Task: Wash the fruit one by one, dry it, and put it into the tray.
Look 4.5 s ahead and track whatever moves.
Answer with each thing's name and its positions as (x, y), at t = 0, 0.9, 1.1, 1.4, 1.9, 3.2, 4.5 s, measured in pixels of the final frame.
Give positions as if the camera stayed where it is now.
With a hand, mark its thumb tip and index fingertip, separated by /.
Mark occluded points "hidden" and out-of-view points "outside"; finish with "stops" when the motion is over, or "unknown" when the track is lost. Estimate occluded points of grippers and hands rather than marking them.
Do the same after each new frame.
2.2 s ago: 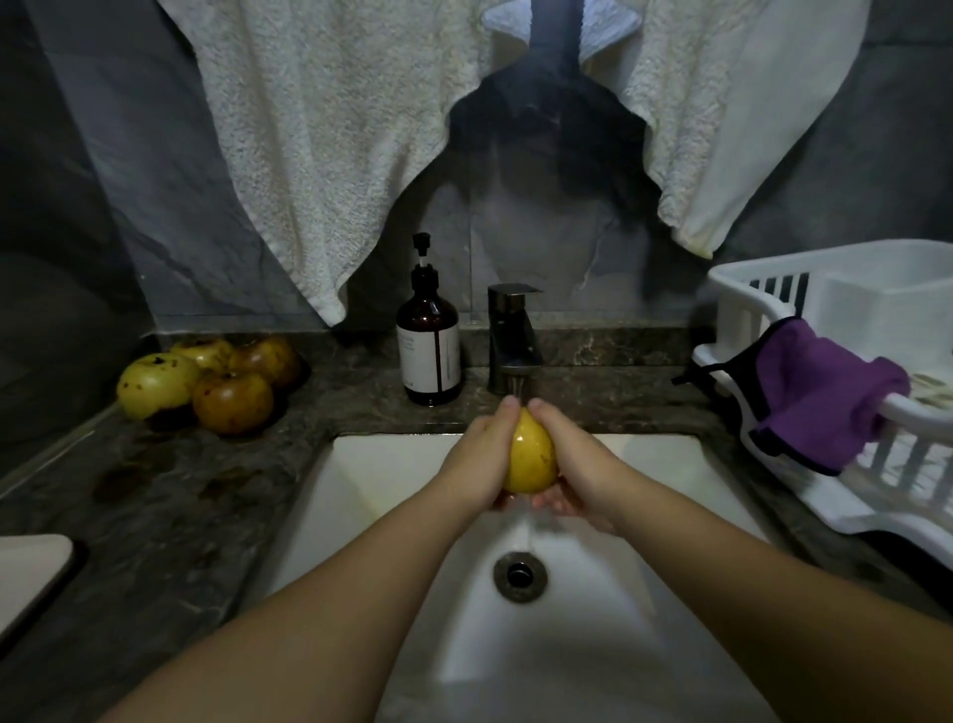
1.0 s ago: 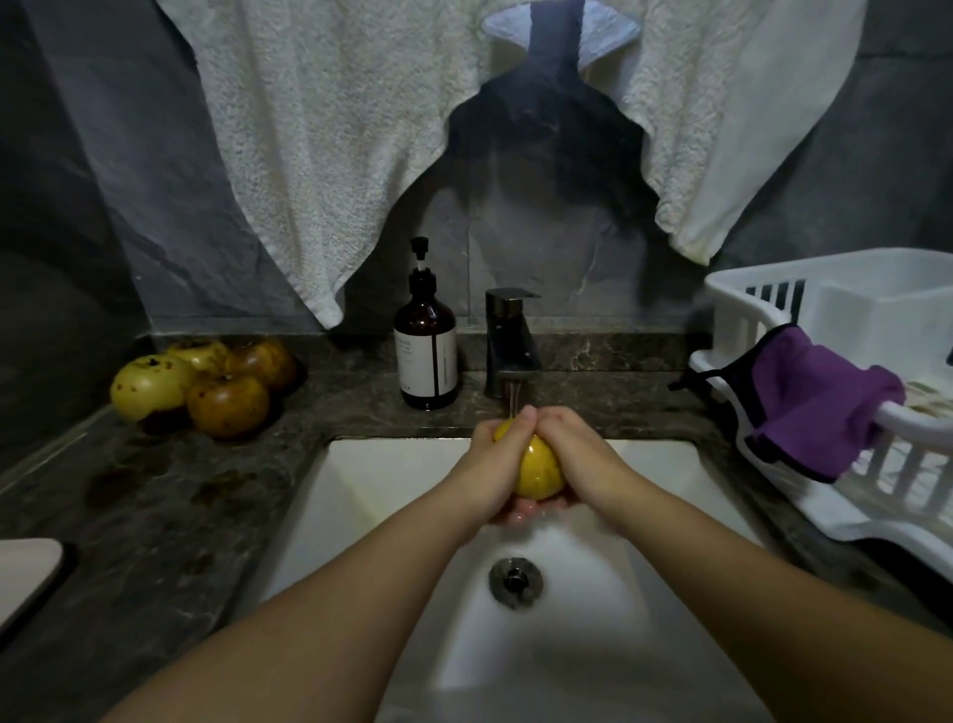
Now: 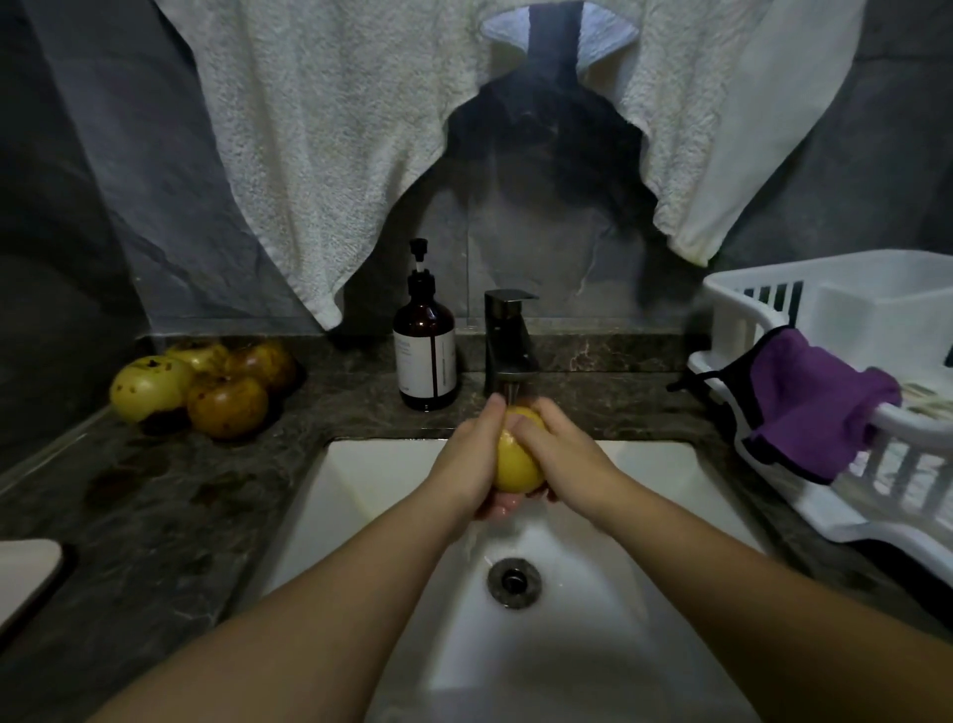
yellow speckled fruit: (518, 452) (506, 454) (504, 457) (505, 458) (504, 462) (499, 463) (496, 440)
left hand: (502, 392)/(511, 425) (497, 395)/(500, 427) (500, 395)/(494, 430) (500, 395)/(502, 432) (505, 399)/(499, 432) (495, 399)/(499, 437) (475, 392)/(512, 460)

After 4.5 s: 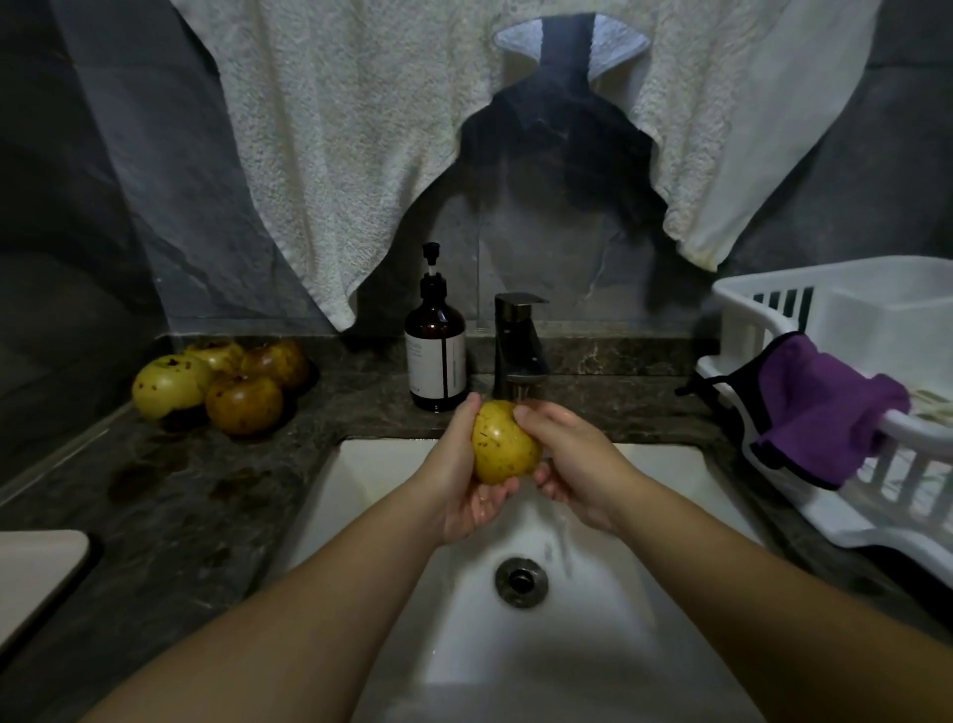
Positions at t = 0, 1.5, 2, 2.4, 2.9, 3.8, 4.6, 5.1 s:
yellow speckled fruit: (505, 441) (520, 459) (523, 458) (524, 457) (526, 455) (535, 451) (510, 442) (509, 442)
left hand: (485, 394)/(521, 461) (500, 397)/(510, 425) (509, 401)/(515, 419) (508, 393)/(514, 420) (520, 397)/(518, 418) (549, 406)/(525, 417) (552, 458)/(509, 410) (545, 469)/(510, 407)
right hand: (514, 407)/(508, 404) (514, 404)/(509, 423) (522, 399)/(516, 421) (523, 397)/(517, 421) (533, 395)/(518, 420) (546, 396)/(533, 412) (531, 420)/(516, 411) (528, 434)/(513, 423)

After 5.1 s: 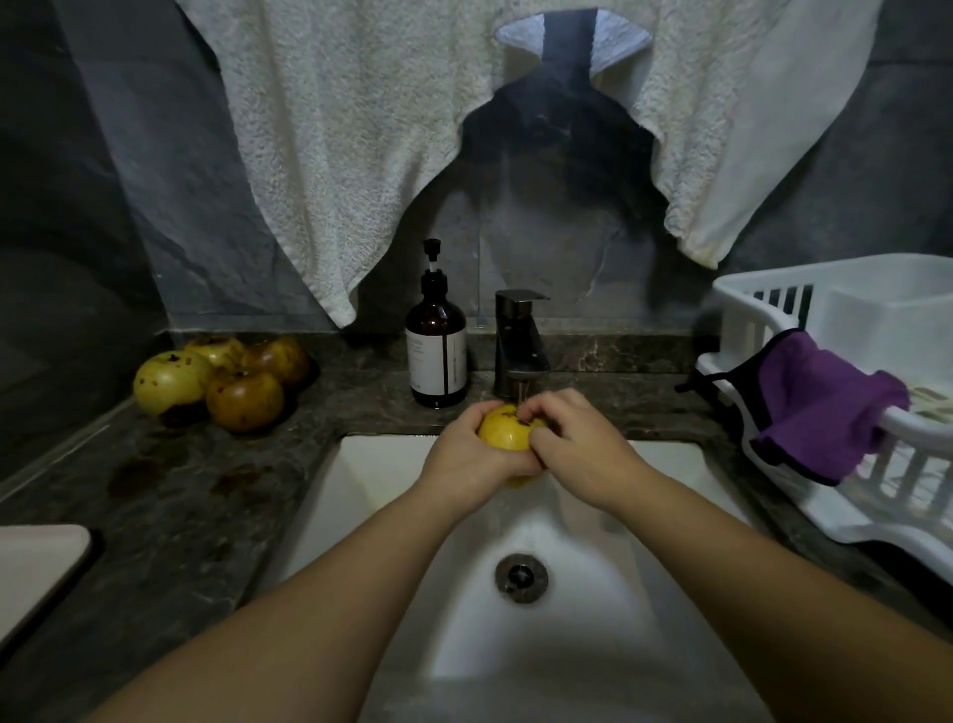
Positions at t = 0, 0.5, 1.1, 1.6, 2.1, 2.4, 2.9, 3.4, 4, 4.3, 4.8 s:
yellow speckled fruit: (509, 438) (505, 444) (523, 436) (516, 439) (527, 445) (533, 444) (537, 447) (521, 447) (508, 447) stops
left hand: (545, 465)/(510, 404) (546, 471)/(511, 404) (505, 411)/(508, 427) (501, 393)/(510, 414) (513, 390)/(525, 426) (530, 388)/(524, 399) (527, 387)/(529, 412) (517, 384)/(522, 415) (504, 385)/(511, 418) (502, 387)/(504, 414) (499, 389)/(505, 412)
right hand: (528, 430)/(514, 419) (523, 430)/(522, 428) (529, 399)/(526, 406) (520, 405)/(517, 407) (528, 402)/(526, 405) (537, 393)/(527, 408) (536, 392)/(531, 408) (518, 398)/(514, 403) (509, 391)/(501, 407) (511, 395)/(501, 407) (508, 402)/(502, 408)

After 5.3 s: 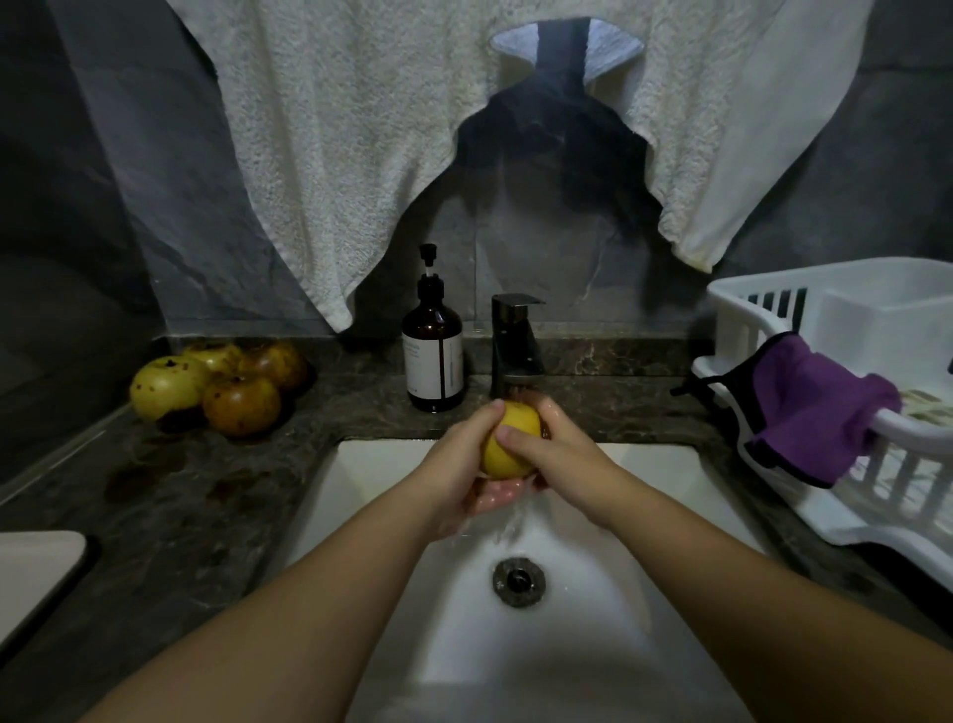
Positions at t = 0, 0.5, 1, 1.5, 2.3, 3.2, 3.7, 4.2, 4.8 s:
yellow speckled fruit: (509, 440) (507, 441) (515, 443) (545, 498) (645, 408) (552, 454) (485, 484) (471, 452) (475, 443)
purple cloth with black trim: (806, 408) (806, 408) (806, 408) (806, 408) (800, 421) (626, 452) (510, 476) (496, 474) (503, 462)
left hand: (508, 405)/(514, 422) (512, 415)/(502, 431) (539, 428)/(507, 421) (578, 528)/(530, 459) (685, 406)/(630, 366) (552, 433)/(554, 458) (492, 444)/(505, 470) (476, 412)/(514, 434) (451, 412)/(499, 438)
right hand: (495, 424)/(505, 393) (544, 350)/(553, 316) (517, 343)/(512, 314) (628, 521)/(615, 506) (798, 356)/(767, 340) (606, 398)/(617, 390) (492, 427)/(484, 416) (461, 466)/(482, 398) (476, 438)/(500, 388)

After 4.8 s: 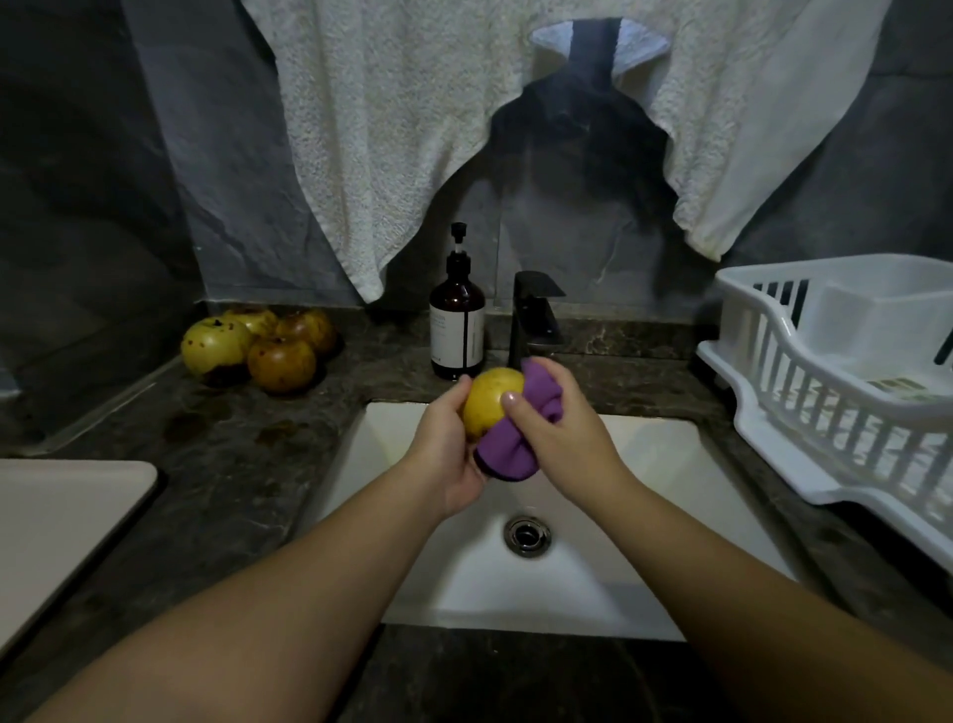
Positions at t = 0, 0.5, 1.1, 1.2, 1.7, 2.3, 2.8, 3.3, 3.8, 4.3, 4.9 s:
left hand: (476, 376)/(517, 403) (505, 374)/(542, 408) (507, 374)/(531, 402) (504, 376)/(536, 404) (513, 379)/(528, 394) (516, 380)/(533, 400) (508, 379)/(539, 408) (507, 372)/(537, 406) (493, 366)/(536, 407) (515, 388)/(532, 402) (509, 372)/(531, 401)

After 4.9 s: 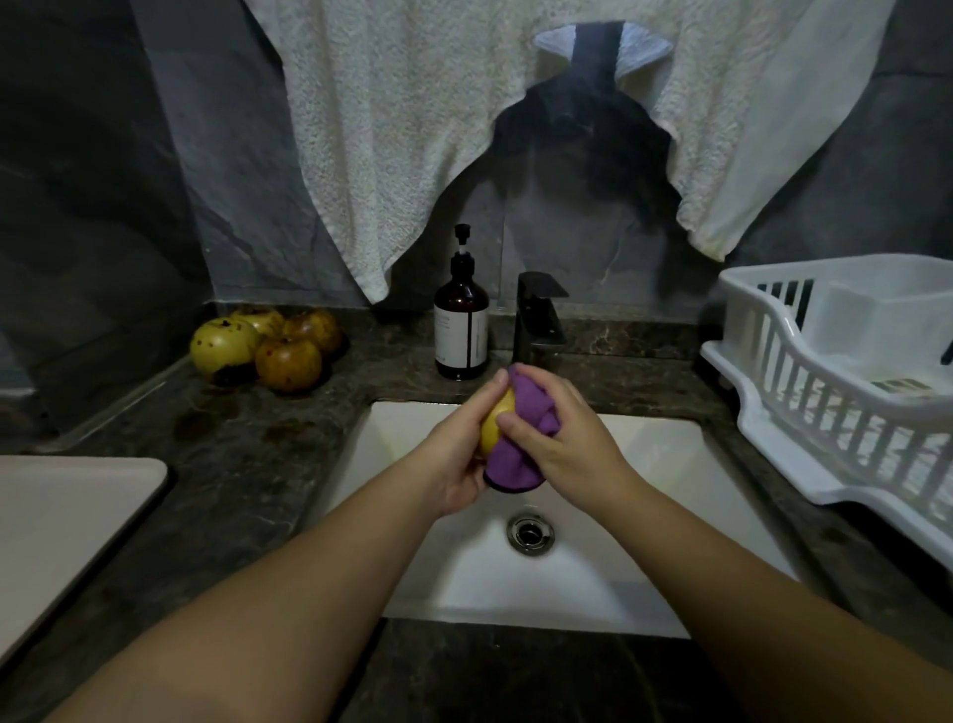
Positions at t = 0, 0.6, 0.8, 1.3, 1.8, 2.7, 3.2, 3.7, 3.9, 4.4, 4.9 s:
yellow speckled fruit: (503, 419) (503, 409) (501, 413) (488, 397) (488, 397) (485, 413) (510, 437) (501, 430) (505, 425) (596, 383) (732, 356)
purple cloth with black trim: (523, 429) (529, 428) (525, 429) (539, 436) (531, 419) (561, 438) (555, 444) (539, 442) (545, 436) (650, 398) (825, 348)
left hand: (512, 372)/(535, 400) (516, 378)/(531, 397) (514, 378)/(534, 403) (465, 357)/(520, 400) (486, 363)/(518, 394) (513, 414)/(472, 382) (535, 484)/(512, 400) (532, 477)/(505, 401) (542, 467)/(505, 398) (644, 427)/(593, 355) (807, 397)/(710, 316)
right hand: (499, 413)/(514, 363) (508, 406)/(523, 362) (503, 411)/(516, 362) (538, 385)/(536, 376) (510, 429)/(519, 374) (557, 417)/(555, 382) (542, 431)/(519, 398) (513, 447)/(491, 415) (547, 417)/(526, 388) (649, 373)/(652, 387) (852, 306)/(847, 286)

